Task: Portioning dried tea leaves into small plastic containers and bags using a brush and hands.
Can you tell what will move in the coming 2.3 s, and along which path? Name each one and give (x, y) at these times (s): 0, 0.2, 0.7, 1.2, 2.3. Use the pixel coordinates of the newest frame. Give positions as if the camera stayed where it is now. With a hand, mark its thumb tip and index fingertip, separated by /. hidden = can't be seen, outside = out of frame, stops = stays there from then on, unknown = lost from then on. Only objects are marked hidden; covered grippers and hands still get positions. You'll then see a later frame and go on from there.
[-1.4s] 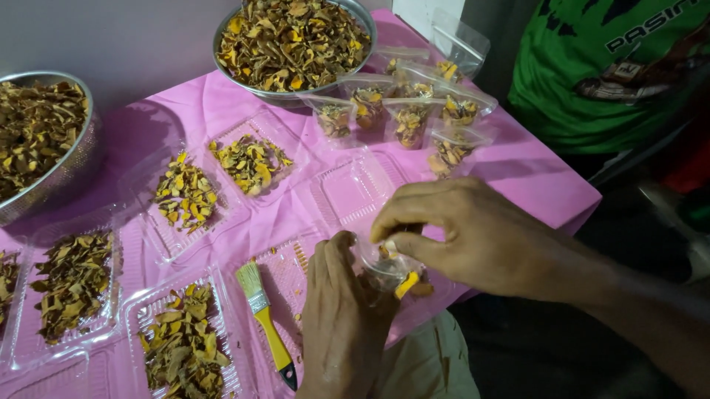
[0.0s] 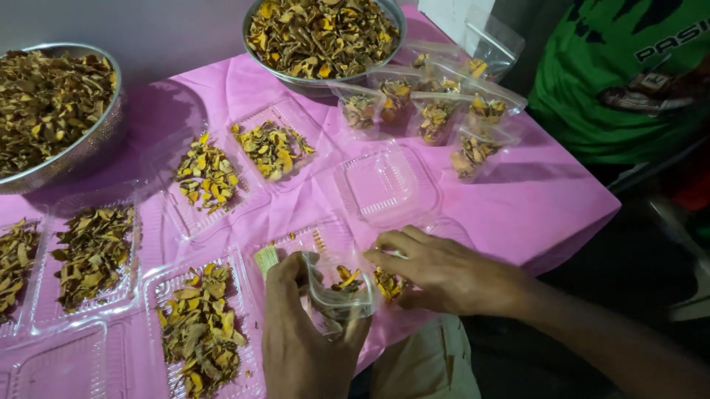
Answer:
small clear zip bag: (338, 297) (336, 298) (340, 295) (375, 281) (340, 277)
pinch of dried tea leaves: (389, 284) (381, 284) (387, 278) (418, 224) hidden
left hand: (362, 301)/(305, 256) (362, 299)/(302, 255) (363, 301)/(308, 257) (395, 297)/(344, 246) (369, 293)/(317, 242)
right hand: (402, 304)/(363, 260) (381, 303)/(358, 276) (379, 288)/(375, 286) (418, 232)/(405, 221) (422, 243)/(408, 232)

